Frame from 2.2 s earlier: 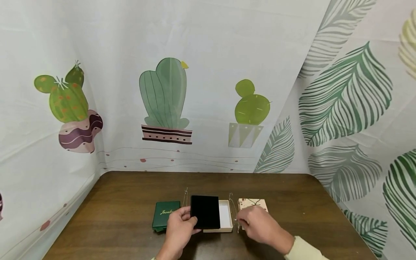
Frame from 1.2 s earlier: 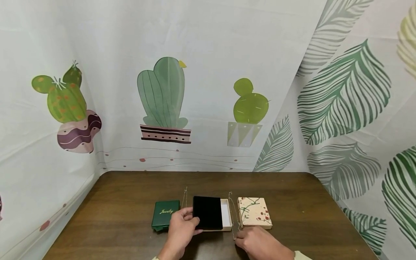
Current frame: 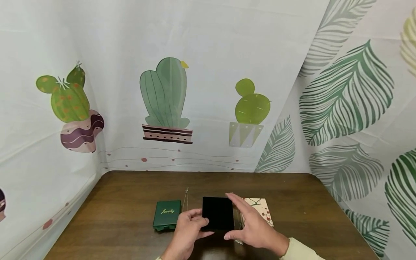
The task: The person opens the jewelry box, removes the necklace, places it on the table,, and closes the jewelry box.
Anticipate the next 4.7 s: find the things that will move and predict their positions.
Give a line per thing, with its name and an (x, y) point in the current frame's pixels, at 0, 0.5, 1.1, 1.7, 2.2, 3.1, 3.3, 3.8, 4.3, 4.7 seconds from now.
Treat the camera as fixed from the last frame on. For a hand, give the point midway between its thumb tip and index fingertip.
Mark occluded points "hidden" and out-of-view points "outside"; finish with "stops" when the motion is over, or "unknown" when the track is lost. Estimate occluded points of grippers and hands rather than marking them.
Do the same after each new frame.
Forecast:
black foam insert: (218, 214) (221, 213) (228, 210) (227, 212) (226, 212) (222, 209) (221, 209) (219, 210) stops
cream jewelry box base: (224, 217) (224, 217) (216, 218) stops
right hand: (226, 215) (228, 213) (236, 211) (234, 213) (233, 214) (228, 211) (227, 211) (224, 212) (222, 215) (220, 215)

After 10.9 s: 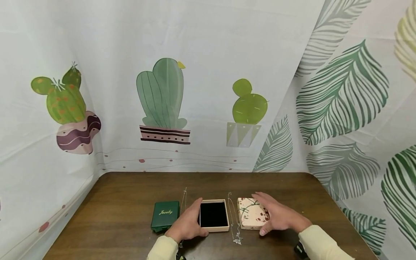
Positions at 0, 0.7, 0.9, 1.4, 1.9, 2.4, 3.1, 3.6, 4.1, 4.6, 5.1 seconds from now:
cream floral box lid: (253, 213) (254, 209) (253, 209) (248, 206) (240, 207) (233, 206) (224, 207) (218, 208) (216, 210) stops
cream jewelry box base: (214, 216) (214, 216) (214, 216) (214, 217) (214, 216) (214, 217) (213, 220) (214, 227) (214, 229) stops
right hand: (258, 214) (258, 212) (258, 211) (252, 209) (245, 208) (238, 208) (229, 208) (222, 209) (220, 212) (218, 213) (217, 214)

